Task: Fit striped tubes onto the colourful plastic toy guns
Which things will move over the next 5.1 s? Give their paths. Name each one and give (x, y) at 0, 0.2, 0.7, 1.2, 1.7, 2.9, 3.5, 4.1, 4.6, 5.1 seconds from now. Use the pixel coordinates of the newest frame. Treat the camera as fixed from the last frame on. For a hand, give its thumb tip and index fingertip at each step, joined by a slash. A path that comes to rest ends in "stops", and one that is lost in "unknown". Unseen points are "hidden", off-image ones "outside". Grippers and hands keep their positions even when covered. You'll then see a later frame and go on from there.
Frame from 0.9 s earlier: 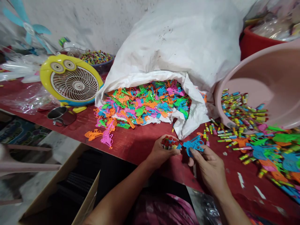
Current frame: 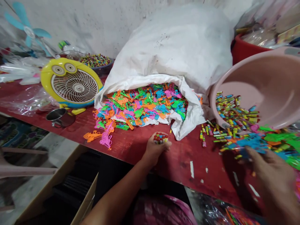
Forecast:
bunch of striped tubes: (160, 138) (156, 133) (157, 135) (153, 135) (155, 134) (162, 141) (163, 144) (168, 151) (169, 150) (150, 134)
blue toy gun: (242, 144) (257, 144) (254, 146) (254, 146) (254, 146) (254, 146) (254, 146) (254, 146) (254, 146) hidden
blue toy gun: hidden hidden (163, 109) (163, 131) (167, 134) (185, 147) (182, 148) (182, 148) (187, 149) (239, 136)
left hand: (173, 142)/(166, 138) (166, 136)/(160, 133) (168, 137)/(162, 134) (163, 136)/(159, 132) (166, 139)/(160, 134) (174, 145)/(168, 140) (174, 147)/(170, 142) (173, 153)/(175, 147) (176, 154)/(175, 148) (159, 133)/(154, 132)

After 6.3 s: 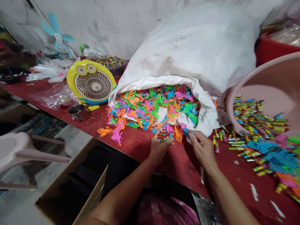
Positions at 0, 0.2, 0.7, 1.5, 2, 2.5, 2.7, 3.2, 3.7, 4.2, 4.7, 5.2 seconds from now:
bunch of striped tubes: (164, 136) (168, 139) (172, 142) (174, 145) (176, 146) (177, 147) (177, 150) (175, 148) (163, 140) (163, 140) (176, 146) (177, 148)
pink toy gun with blue part: (185, 129) (190, 135) (190, 145) (205, 151) (199, 152) (199, 152) (200, 154) (216, 153) outside stops
orange toy gun: (178, 134) (178, 134) (178, 134) (178, 134) (178, 134) (178, 134) (178, 134) (178, 134) (178, 134) (180, 135) (195, 151) (200, 146)
left hand: (175, 137)/(168, 135) (180, 141)/(174, 138) (185, 146)/(178, 141) (188, 150)/(181, 145) (188, 152)/(183, 146) (188, 153)/(184, 148) (189, 156)/(186, 150) (185, 151)/(181, 146) (175, 142)/(168, 140) (175, 142)/(168, 140) (189, 150)/(182, 148) (191, 152)/(184, 148)
right hand: (190, 133)/(186, 133) (195, 135)/(191, 141) (188, 147)/(191, 134) (199, 150)/(198, 152) (193, 152)/(194, 164) (193, 153)/(194, 164) (194, 153)/(195, 167) (215, 149)/(215, 164) unknown

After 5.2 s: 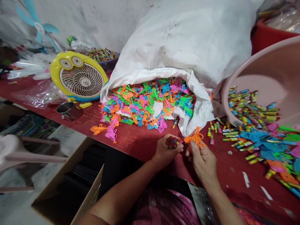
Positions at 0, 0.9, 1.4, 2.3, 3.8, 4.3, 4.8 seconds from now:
bunch of striped tubes: (172, 142) (170, 143) (155, 134) (161, 135) (173, 143) (179, 147) (165, 139)
orange toy gun: (195, 139) (223, 135) hidden hidden hidden hidden hidden
pink toy gun: (162, 125) (162, 125) (162, 125) (173, 133) (190, 138) (198, 138) outside
left hand: (186, 146)/(179, 142) (179, 144)/(175, 144) (166, 134)/(161, 134) (170, 136)/(166, 133) (182, 144)/(179, 142) (184, 147)/(183, 144) (178, 139)/(172, 135)
right hand: (191, 143)/(189, 152) (221, 140)/(214, 151) unknown

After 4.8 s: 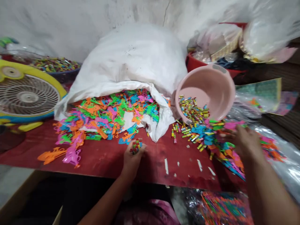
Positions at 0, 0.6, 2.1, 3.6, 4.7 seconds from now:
bunch of striped tubes: (135, 148) (115, 151) (128, 143) (141, 148) (144, 151)
blue toy gun with orange part: (126, 138) (123, 137) (142, 139) (160, 143) (162, 146)
left hand: (146, 145)/(142, 141) (124, 144)/(121, 145) (138, 140)/(134, 141) (151, 149)/(150, 146) (155, 154)/(153, 153)
right hand: (237, 121)/(232, 119) (131, 136)/(128, 135) (145, 140)/(143, 135) (160, 142)/(159, 145) (163, 144)/(163, 149)

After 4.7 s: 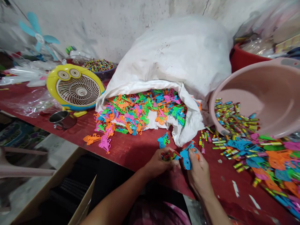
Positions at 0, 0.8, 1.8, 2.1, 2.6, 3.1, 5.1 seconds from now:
bunch of striped tubes: (169, 156) (171, 155) (158, 149) (152, 145) (154, 145) (168, 152) (158, 139)
blue toy gun with orange part: (188, 155) (192, 159) (289, 166) hidden hidden hidden hidden
blue toy gun with green part: (164, 141) (164, 141) (164, 141) (164, 141) (170, 145) (188, 152) hidden
left hand: (182, 163)/(178, 160) (183, 163)/(178, 158) (168, 147)/(167, 148) (161, 143)/(159, 144) (164, 143)/(160, 144) (178, 152)/(174, 150) (168, 140)/(164, 138)
right hand: (191, 153)/(189, 159) (190, 158)/(189, 162) outside (178, 145)/(177, 146) (173, 143)/(175, 143) (186, 152)/(187, 158) (209, 157)/(216, 141)

